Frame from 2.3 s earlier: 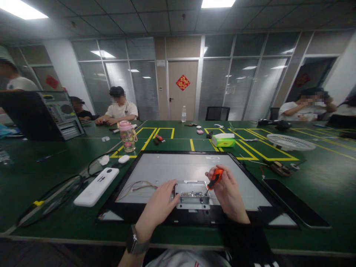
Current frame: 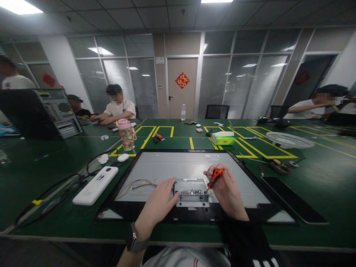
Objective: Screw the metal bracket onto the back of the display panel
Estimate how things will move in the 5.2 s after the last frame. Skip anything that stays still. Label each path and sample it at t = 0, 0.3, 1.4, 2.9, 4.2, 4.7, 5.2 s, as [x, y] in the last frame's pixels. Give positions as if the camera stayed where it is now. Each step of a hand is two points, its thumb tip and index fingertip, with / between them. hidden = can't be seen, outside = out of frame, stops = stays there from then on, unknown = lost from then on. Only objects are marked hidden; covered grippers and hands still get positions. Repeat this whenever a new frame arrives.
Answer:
right hand: [214, 176]/[209, 175] [214, 176]/[209, 173] [213, 178]/[206, 176] [213, 178]/[209, 176] [213, 179]/[207, 175] [212, 181]/[208, 179] [211, 182]/[209, 180]

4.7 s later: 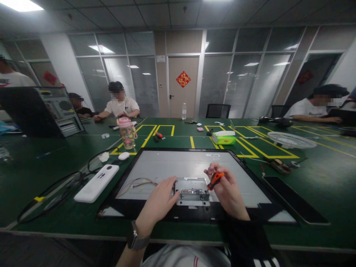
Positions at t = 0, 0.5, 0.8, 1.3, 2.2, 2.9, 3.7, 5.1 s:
right hand: [213, 181]/[209, 179] [213, 182]/[210, 179] [214, 179]/[209, 177] [212, 177]/[205, 173] [212, 176]/[207, 173] [214, 177]/[207, 175] [210, 178]/[209, 172] [210, 174]/[211, 171]

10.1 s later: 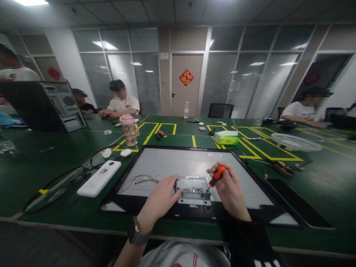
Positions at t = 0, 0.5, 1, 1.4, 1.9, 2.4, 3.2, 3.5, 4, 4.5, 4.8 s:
right hand: [217, 176]/[210, 171] [215, 175]/[210, 169] [216, 177]/[213, 173] [215, 177]/[210, 173] [215, 176]/[208, 171] [216, 174]/[209, 167] [211, 182]/[212, 176] [215, 176]/[211, 171] stops

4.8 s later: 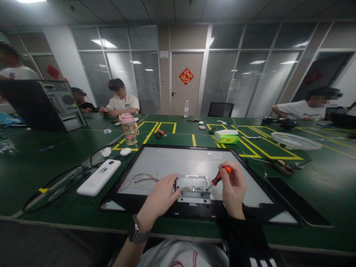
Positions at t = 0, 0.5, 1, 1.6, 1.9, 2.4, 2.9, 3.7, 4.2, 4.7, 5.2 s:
orange and black screwdriver: [218, 178] [218, 178] [215, 177] [215, 177] [214, 175] [214, 178] [213, 173] stops
right hand: [213, 173]/[211, 172] [211, 173]/[210, 172] [207, 174]/[206, 170] [209, 175]/[208, 170] [215, 175]/[207, 168] [202, 176]/[205, 173] [212, 174]/[206, 164] [209, 173]/[208, 166] stops

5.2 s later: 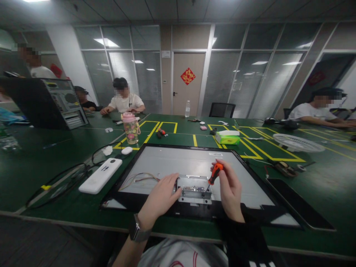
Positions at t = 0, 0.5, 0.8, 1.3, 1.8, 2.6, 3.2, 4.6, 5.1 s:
right hand: [211, 175]/[207, 167] [207, 176]/[209, 171] [211, 176]/[205, 170] [206, 177]/[206, 172] [209, 175]/[206, 167] [206, 177]/[206, 171] [214, 176]/[210, 172] stops

